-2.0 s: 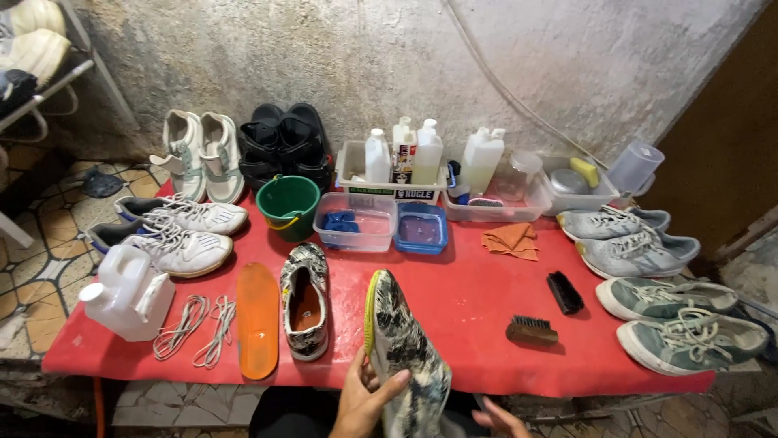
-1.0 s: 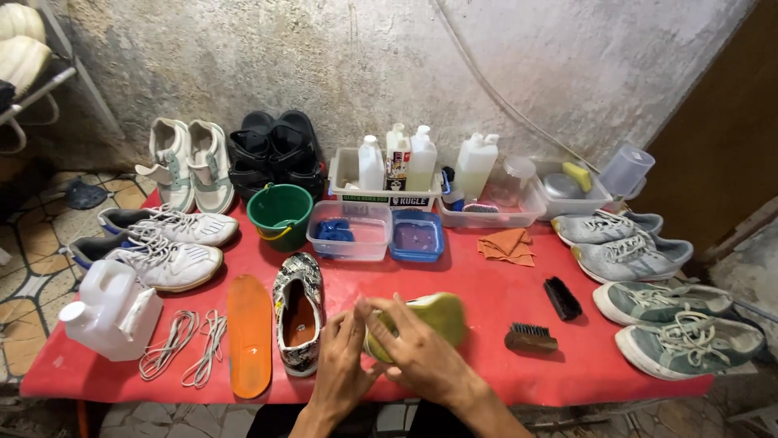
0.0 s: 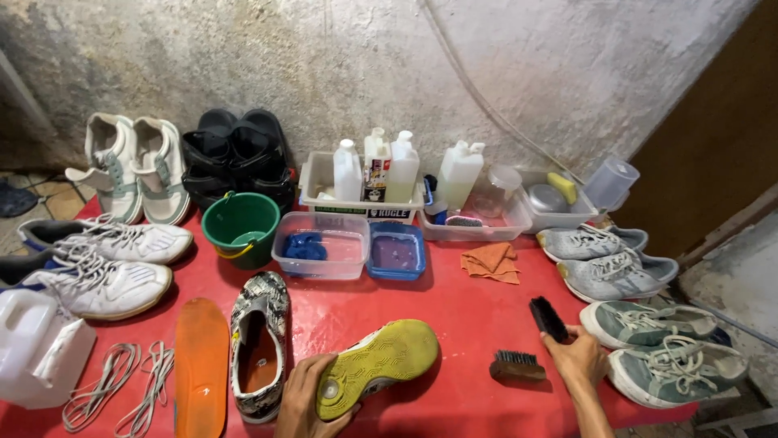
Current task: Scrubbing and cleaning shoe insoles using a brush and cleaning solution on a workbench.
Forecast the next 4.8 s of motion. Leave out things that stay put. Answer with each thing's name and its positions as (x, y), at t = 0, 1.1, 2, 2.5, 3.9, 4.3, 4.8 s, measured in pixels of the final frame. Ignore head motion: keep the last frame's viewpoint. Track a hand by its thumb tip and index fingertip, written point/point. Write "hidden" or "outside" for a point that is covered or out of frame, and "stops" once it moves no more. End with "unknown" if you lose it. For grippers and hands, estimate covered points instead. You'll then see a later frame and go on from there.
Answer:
black-and-white patterned sneaker with yellow sole: (378, 364) (385, 365) (387, 362) (384, 362) (364, 365) stops
black scrubbing brush: (550, 321) (380, 249) (382, 250) (391, 220) (376, 347) (380, 355) (405, 351)
left hand: (357, 407)/(334, 357) (357, 385)/(353, 368) (351, 372)/(349, 364) (352, 369)/(349, 364) (341, 386)/(335, 352) (356, 406)/(344, 340) (365, 392)/(346, 345)
right hand: (544, 336)/(561, 331) (380, 258)/(383, 243) (388, 266)/(383, 244) (393, 234)/(400, 215) (394, 350)/(377, 327) (375, 365)/(382, 334) (395, 360)/(404, 333)

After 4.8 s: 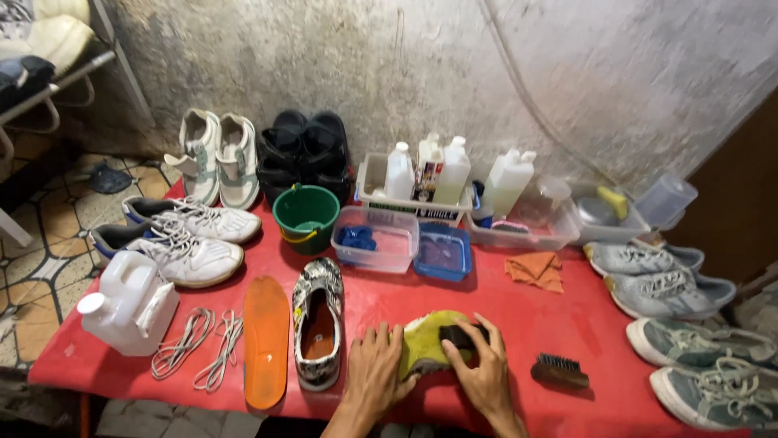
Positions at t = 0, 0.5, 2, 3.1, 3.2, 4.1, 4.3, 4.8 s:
black-and-white patterned sneaker with yellow sole: (416, 347) (424, 349) (405, 321) stops
black scrubbing brush: (462, 336) (473, 349) (470, 358) (475, 350) (454, 371) (471, 350) (478, 345) (480, 343)
left hand: (414, 376)/(398, 330) (433, 380)/(417, 311) (411, 362)/(419, 298) stops
right hand: (445, 349)/(455, 324) (453, 364)/(470, 335) (457, 384)/(468, 353) (457, 374)/(467, 344) (446, 388)/(452, 354) (455, 374)/(466, 343) (458, 368)/(466, 337) (460, 368)/(468, 339)

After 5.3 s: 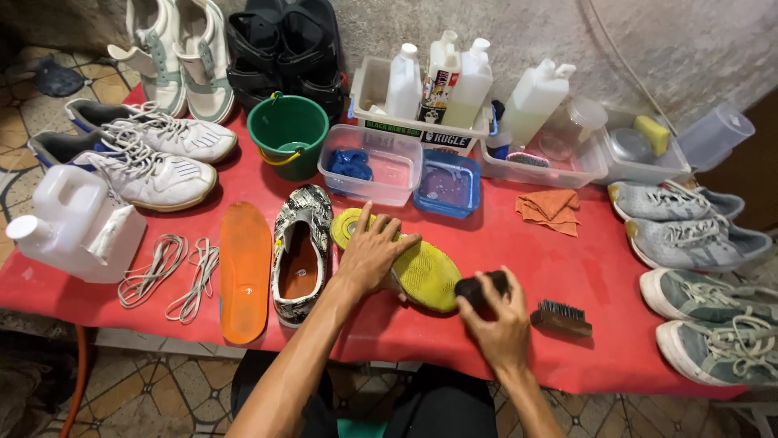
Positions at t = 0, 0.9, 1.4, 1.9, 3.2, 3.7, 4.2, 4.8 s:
black scrubbing brush: (480, 287) (468, 300) (467, 291) (471, 288) (481, 286) (481, 280) (476, 278) (445, 299)
left hand: (404, 293)/(420, 234) (395, 270)/(420, 236) (401, 286)/(419, 235) (391, 266)/(420, 235) (408, 303)/(418, 238) stops
right hand: (455, 311)/(468, 280) (449, 323)/(459, 292) (445, 318)/(454, 288) (447, 317)/(456, 287) (450, 307)/(464, 276) (450, 302)/(464, 272) (447, 296)/(463, 267) (433, 308)/(443, 274)

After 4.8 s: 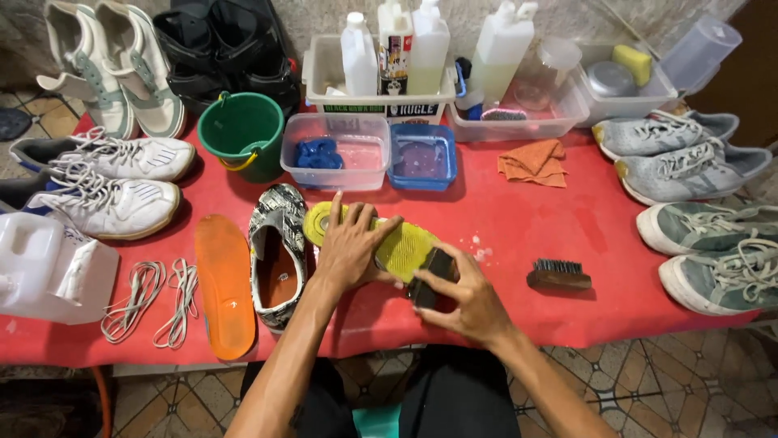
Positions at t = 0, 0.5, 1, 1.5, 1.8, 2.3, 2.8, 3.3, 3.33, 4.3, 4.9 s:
black scrubbing brush: (430, 277) (433, 284) (435, 276) (434, 278) (440, 277) (448, 282) (445, 280) (443, 277) (453, 262) (440, 275) (457, 265)
right hand: (420, 288)/(424, 253) (425, 297)/(430, 258) (427, 290)/(432, 252) (429, 291)/(429, 259) (430, 303)/(431, 270) (438, 305)/(442, 274) (435, 305)/(439, 273) (430, 303)/(435, 269) (438, 290)/(445, 256) (427, 295)/(429, 260) (429, 291)/(436, 262)

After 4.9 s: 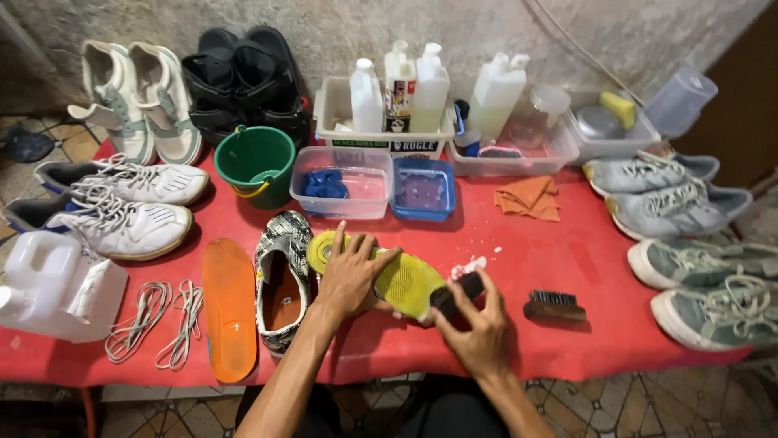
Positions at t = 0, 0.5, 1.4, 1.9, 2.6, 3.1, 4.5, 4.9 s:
black scrubbing brush: (457, 293) (462, 294) (440, 304) (447, 304) (452, 322) (445, 310) (456, 277) (454, 276)
right hand: (429, 318)/(437, 289) (435, 316)/(445, 286) (427, 334)/(427, 304) (435, 334)/(438, 303) (439, 339)/(445, 307) (430, 336)/(439, 306) (437, 305)/(443, 274) (435, 310)/(437, 276)

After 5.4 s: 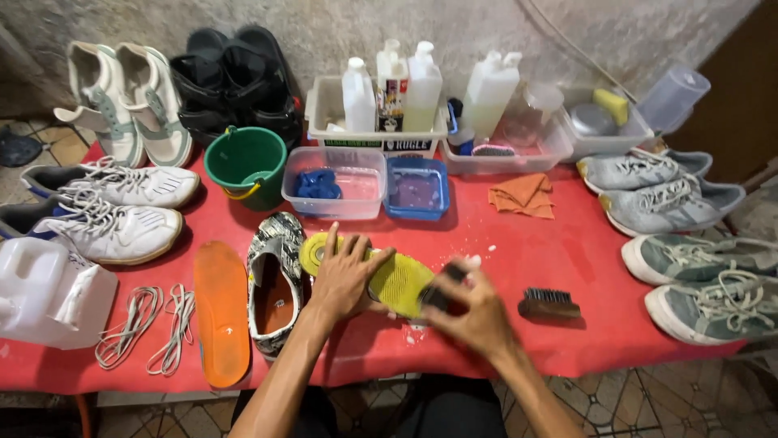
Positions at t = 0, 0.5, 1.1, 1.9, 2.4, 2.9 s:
black scrubbing brush: (442, 287) (438, 302) (450, 297) (442, 325) (441, 325) (447, 309)
right hand: (422, 319)/(428, 288) (418, 334)/(419, 300) (429, 327)/(437, 296) (428, 336)/(437, 306) (429, 340)/(436, 307) (433, 334)/(438, 303)

